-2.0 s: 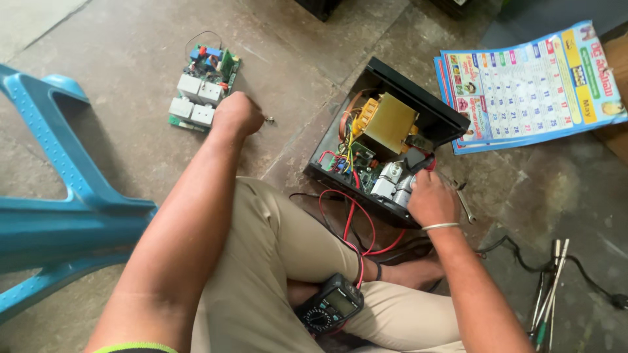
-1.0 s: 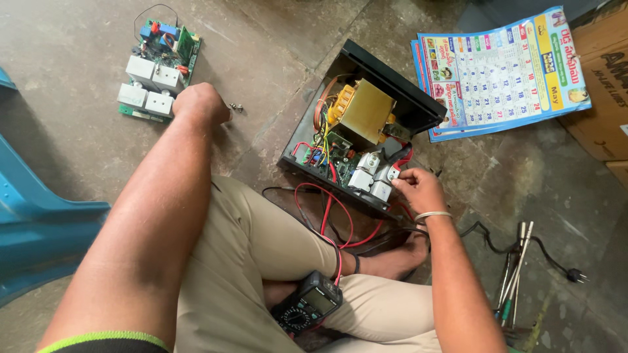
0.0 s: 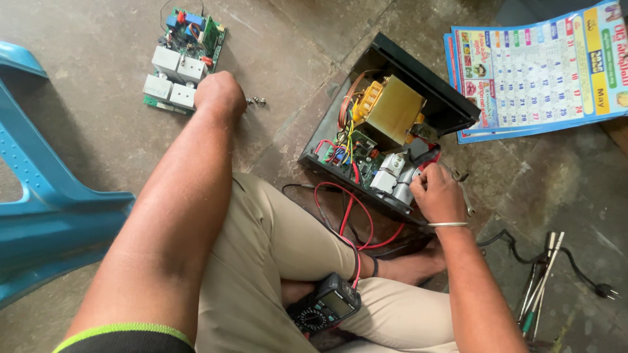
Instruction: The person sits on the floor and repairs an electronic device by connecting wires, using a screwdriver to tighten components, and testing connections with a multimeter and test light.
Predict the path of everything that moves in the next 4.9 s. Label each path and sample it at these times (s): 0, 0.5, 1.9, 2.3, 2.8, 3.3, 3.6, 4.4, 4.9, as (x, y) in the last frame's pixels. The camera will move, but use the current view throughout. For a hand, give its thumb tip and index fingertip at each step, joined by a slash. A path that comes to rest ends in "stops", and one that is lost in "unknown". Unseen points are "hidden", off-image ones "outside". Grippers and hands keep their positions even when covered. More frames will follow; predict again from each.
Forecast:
left hand: (236, 102)/(230, 94) (245, 112)/(231, 95) (419, 168)/(404, 169) (403, 250)/(415, 246) (388, 286)/(414, 254) (378, 287)/(385, 272) (378, 287)/(385, 271) (376, 285)/(383, 269) (371, 284)/(378, 268)
right hand: (416, 177)/(426, 178) (415, 177)/(425, 179) (432, 174)/(430, 164) (427, 171)/(430, 162) (422, 179)/(424, 171) (418, 176)/(422, 172) (419, 175)/(424, 175) stops

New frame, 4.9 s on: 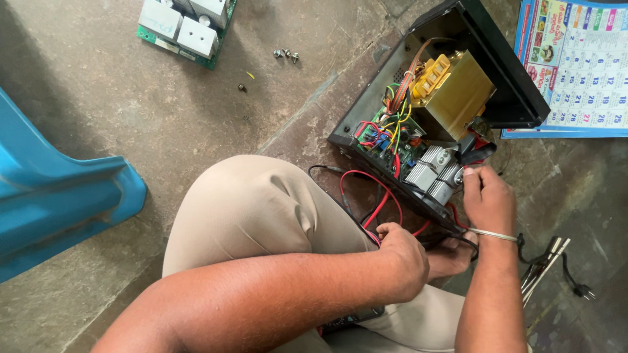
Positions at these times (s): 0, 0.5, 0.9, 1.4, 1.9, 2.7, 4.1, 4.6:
green-handled screwdriver with yellow shaft: hidden hidden hidden (456, 185) outside outside outside outside
left hand: (391, 287)/(399, 267) (397, 281)/(403, 262) (414, 250)/(411, 242) (468, 211)/(466, 195) (489, 205)/(504, 191) (516, 216)/(517, 208) (515, 210)/(520, 200) (509, 209)/(510, 198)
right hand: (466, 170)/(470, 176) (467, 170)/(472, 175) (469, 167)/(475, 175) (450, 202)/(463, 195) outside outside outside outside

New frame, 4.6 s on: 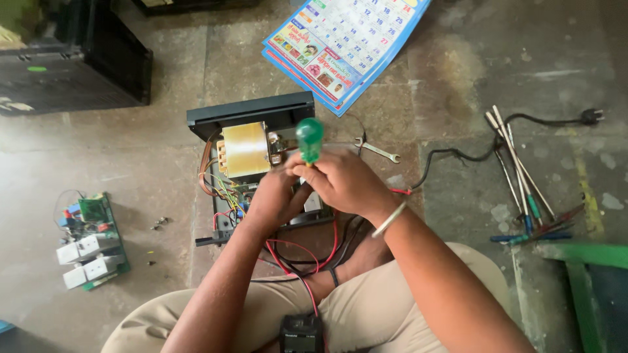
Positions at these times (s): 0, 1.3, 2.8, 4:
left hand: (309, 184)/(306, 178) (312, 178)/(313, 167) (315, 180)/(313, 174) (316, 177)/(315, 169)

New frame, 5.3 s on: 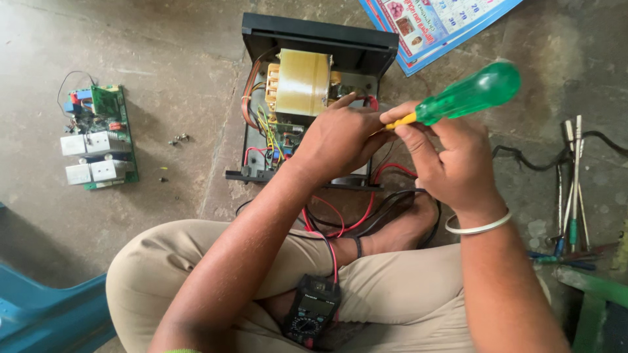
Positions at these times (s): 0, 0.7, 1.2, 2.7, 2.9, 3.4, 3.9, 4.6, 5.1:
green-handled screwdriver with yellow shaft: (432, 110) (442, 88) (458, 96) (436, 92) (426, 83) (435, 91) (440, 97) (425, 90) (426, 83)
left hand: (389, 137)/(389, 126) (393, 129)/(386, 121) (399, 132)/(392, 116) (385, 127)/(384, 116) (386, 126)/(385, 118) (384, 128)/(382, 118) (381, 134)/(384, 122) (382, 113)/(400, 62) outside/(500, 84)
right hand: (399, 123)/(394, 114) (405, 115)/(404, 96) (399, 111)/(401, 93) (392, 110)/(397, 98) (392, 109)/(396, 97) (386, 114)/(393, 102) (387, 110)/(388, 101) (386, 113)/(384, 107) (383, 115)/(384, 112)

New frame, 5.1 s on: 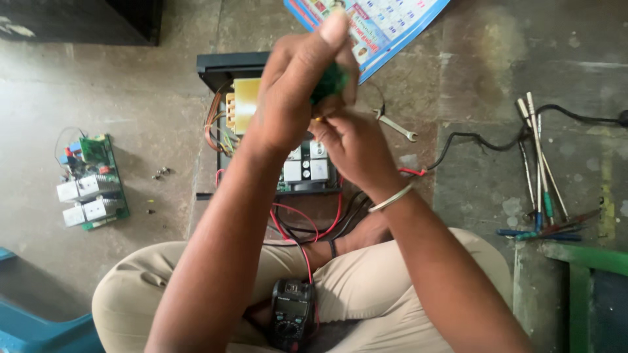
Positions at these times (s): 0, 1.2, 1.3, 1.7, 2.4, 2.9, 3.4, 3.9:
green-handled screwdriver with yellow shaft: (325, 95) (318, 110) (318, 111) (321, 109) (325, 106) hidden hidden hidden
left hand: (332, 18)/(348, 88) (281, 16)/(316, 62) outside/(324, 67) (300, 32)/(328, 66) outside/(344, 70) (305, 9)/(328, 69) (326, 36)/(353, 63) (333, 19)/(344, 84)
right hand: (317, 125)/(320, 123) (315, 126)/(316, 120) (313, 126)/(316, 122) (317, 126)/(321, 121) (318, 126)/(323, 126) (317, 123)/(323, 121) (325, 123)/(334, 123) (326, 123)/(331, 117)

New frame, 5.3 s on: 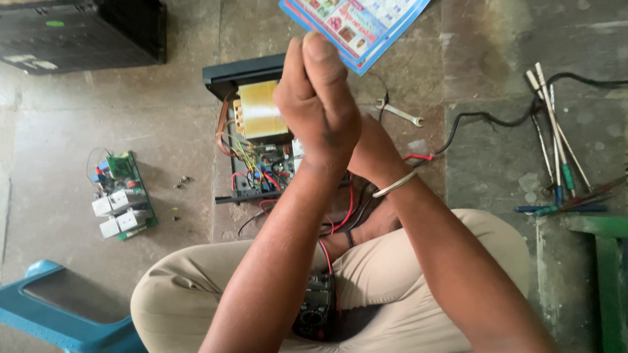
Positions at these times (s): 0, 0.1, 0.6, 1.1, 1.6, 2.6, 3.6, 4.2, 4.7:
left hand: (318, 43)/(336, 67) (325, 40)/(342, 63) (345, 36)/(358, 52) (320, 32)/(340, 58) (321, 35)/(343, 57) (344, 13)/(340, 68) (373, 74)/(388, 77) (329, 45)/(348, 61) (340, 26)/(349, 70)
right hand: (327, 136)/(331, 127) (329, 133)/(333, 123) (326, 122)/(329, 115) (326, 124)/(326, 122) (326, 125)/(327, 122) (320, 125)/(323, 121) (308, 121)/(311, 104) (326, 131)/(331, 99) (327, 135)/(330, 114)

